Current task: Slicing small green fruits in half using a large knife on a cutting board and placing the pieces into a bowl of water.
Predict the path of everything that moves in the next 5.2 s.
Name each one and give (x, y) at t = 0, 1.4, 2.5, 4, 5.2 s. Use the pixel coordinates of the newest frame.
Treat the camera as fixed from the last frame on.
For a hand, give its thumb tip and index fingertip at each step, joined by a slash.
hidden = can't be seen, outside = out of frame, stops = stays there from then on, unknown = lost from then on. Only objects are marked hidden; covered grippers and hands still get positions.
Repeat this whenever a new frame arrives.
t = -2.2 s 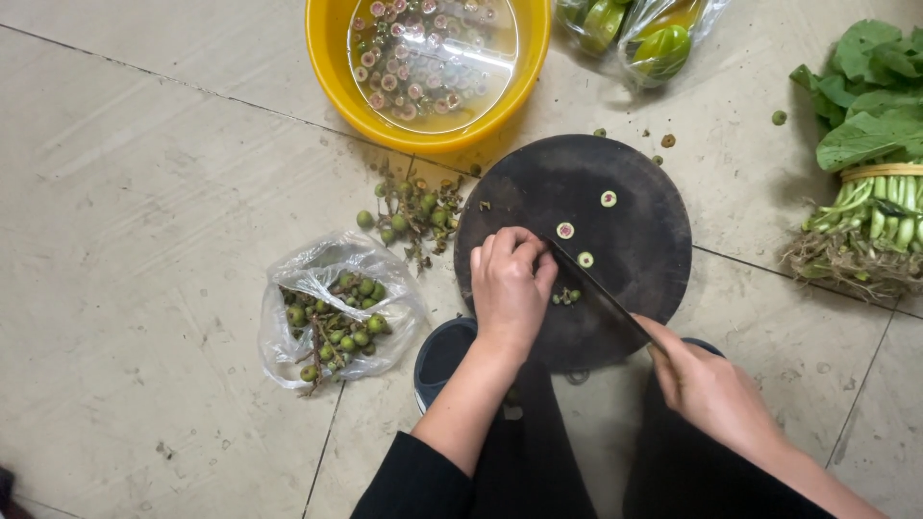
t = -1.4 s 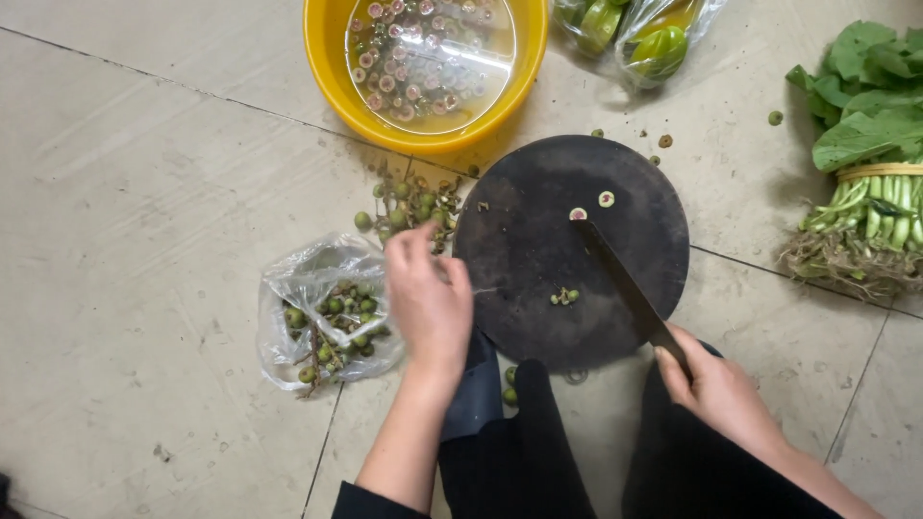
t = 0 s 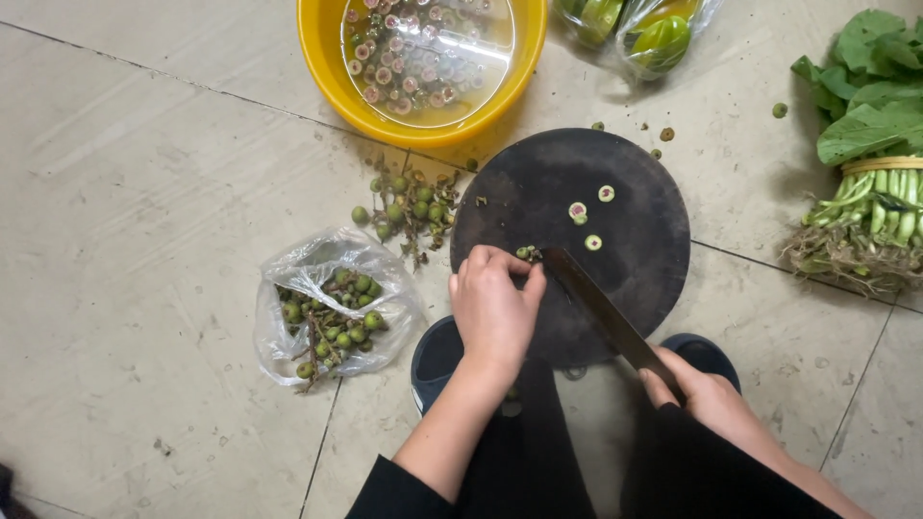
left hand: (536, 272)/(527, 283) (536, 267)/(529, 258) (527, 263)/(528, 261) (514, 277)/(527, 241) (532, 279)/(530, 273)

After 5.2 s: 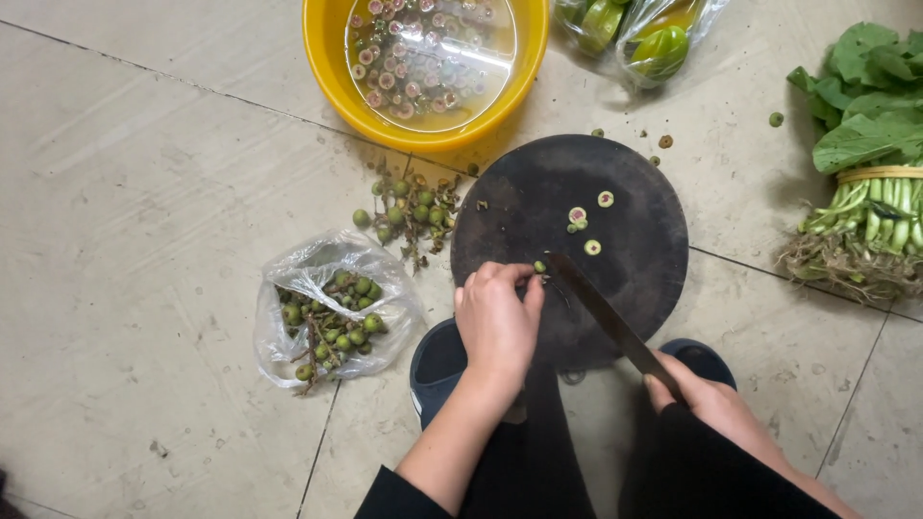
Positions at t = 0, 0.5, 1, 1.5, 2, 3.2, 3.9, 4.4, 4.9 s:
left hand: (534, 283)/(532, 277) (538, 285)/(531, 282) (533, 278)/(536, 270) (528, 277)/(526, 276) (492, 273)/(484, 271) (527, 283)/(523, 278) stops
right hand: (652, 390)/(644, 363) (656, 388)/(642, 362) (654, 387)/(637, 365) (657, 383)/(641, 366) (652, 387)/(635, 363) (649, 388)/(627, 349) (646, 377)/(619, 335) (653, 389)/(631, 348) (650, 386)/(627, 345)

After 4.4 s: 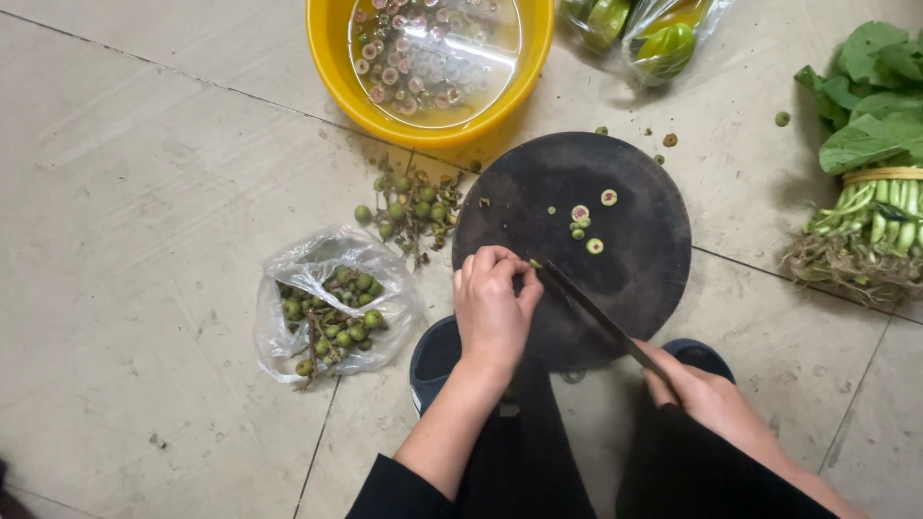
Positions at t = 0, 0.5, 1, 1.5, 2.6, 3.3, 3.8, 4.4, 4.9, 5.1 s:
large knife with wooden handle: (629, 346) (625, 346) (625, 345) (653, 325) (702, 285) (650, 307) (608, 206) (670, 180) (674, 311) (684, 361)
fruit slice with large pink center: (580, 213) (580, 213) (580, 213) (580, 213) (580, 213) (559, 220) hidden hidden hidden hidden
fruit slice with reddish center: (609, 198) (609, 198) (609, 198) (609, 198) (609, 198) (577, 219) hidden hidden hidden hidden
pale green fruit slice: (594, 247) (594, 247) (594, 247) (594, 247) (594, 247) (594, 247) (594, 247) (594, 247) (563, 266) (563, 263)
left hand: (529, 279)/(526, 275) (529, 281)/(526, 277) (522, 274)/(521, 273) (446, 233)/(442, 202) (573, 259)/(558, 201) (568, 249)/(552, 201) (474, 159)/(464, 112) (536, 274)/(524, 234) (557, 281)/(556, 255) (558, 276)/(555, 250)
right hand: (652, 386)/(631, 344) (649, 382)/(627, 341) (644, 378)/(621, 341) (672, 370)/(660, 311) (712, 300)/(701, 312) (658, 323)/(650, 333) (623, 248)/(605, 200) (677, 256)/(677, 199) (701, 357)/(691, 305) (708, 380)/(693, 354)

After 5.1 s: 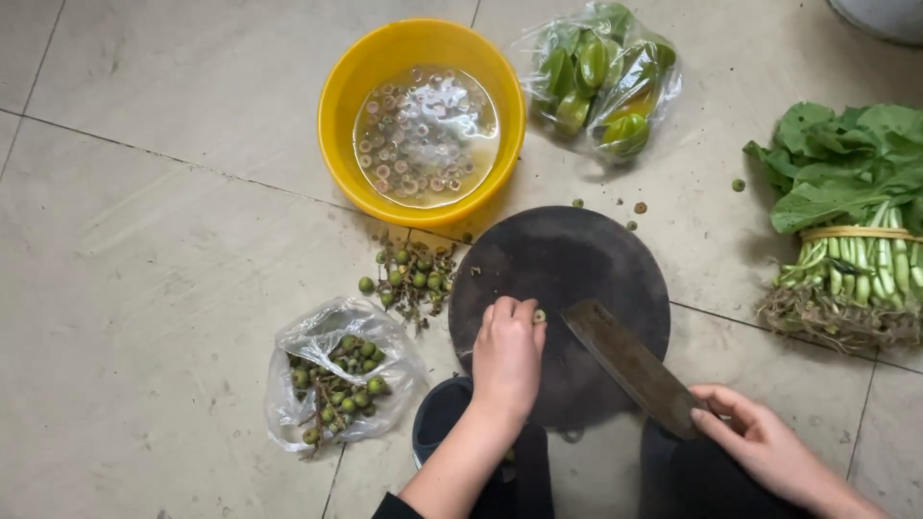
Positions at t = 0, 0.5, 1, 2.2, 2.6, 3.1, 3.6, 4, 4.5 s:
large knife with wooden handle: (671, 404) (630, 380) (609, 294) (590, 336) (574, 346) (542, 379) (542, 379) (542, 379) (540, 335)
pale green fruit slice: (539, 316) (519, 284) hidden hidden hidden hidden hidden hidden hidden
branched sprig of green fruits: hidden hidden hidden (329, 412) (305, 422) (413, 430) (457, 449) (428, 492) (409, 411)
left hand: (538, 328)/(533, 305) (520, 295)/(510, 277) (371, 214)/(382, 185) (307, 429)/(325, 395) (287, 427)/(289, 419) (387, 433)/(389, 426) (380, 416)/(395, 396) (367, 418)/(375, 394) (408, 418)/(410, 418)
right hand: (699, 422)/(682, 398) (655, 398)/(639, 372) (636, 337)/(625, 293) (613, 390)/(605, 343) (594, 380)/(591, 336) (438, 476)/(424, 413) (457, 471)/(445, 427) outside/(423, 478) (536, 380)/(535, 343)

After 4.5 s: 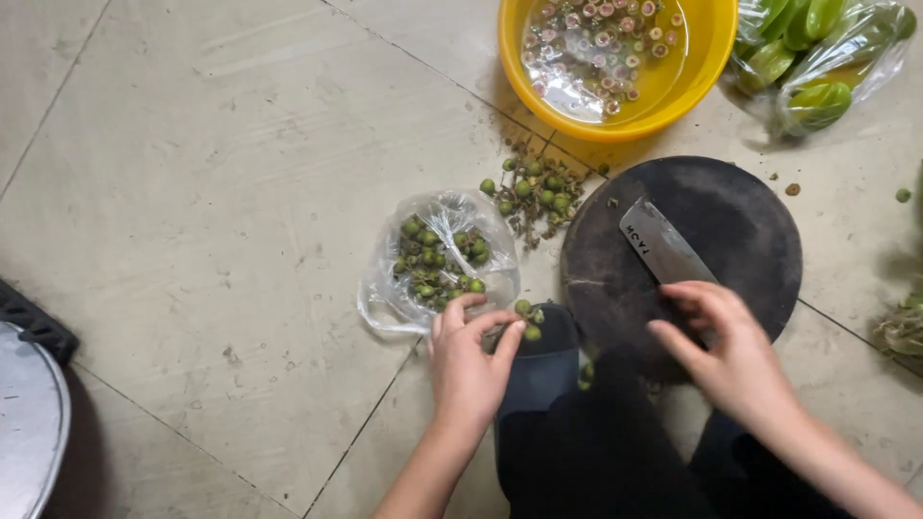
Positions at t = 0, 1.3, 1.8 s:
large knife with wooden handle: (698, 288) (733, 368) (739, 379)
branched sprig of green fruits: (522, 323) (648, 260) (654, 269)
left hand: (521, 329)/(519, 329) (647, 274)/(639, 282) (648, 284)/(642, 292)
right hand: (660, 332)/(665, 297) (744, 421)/(736, 380) (749, 428)/(739, 389)

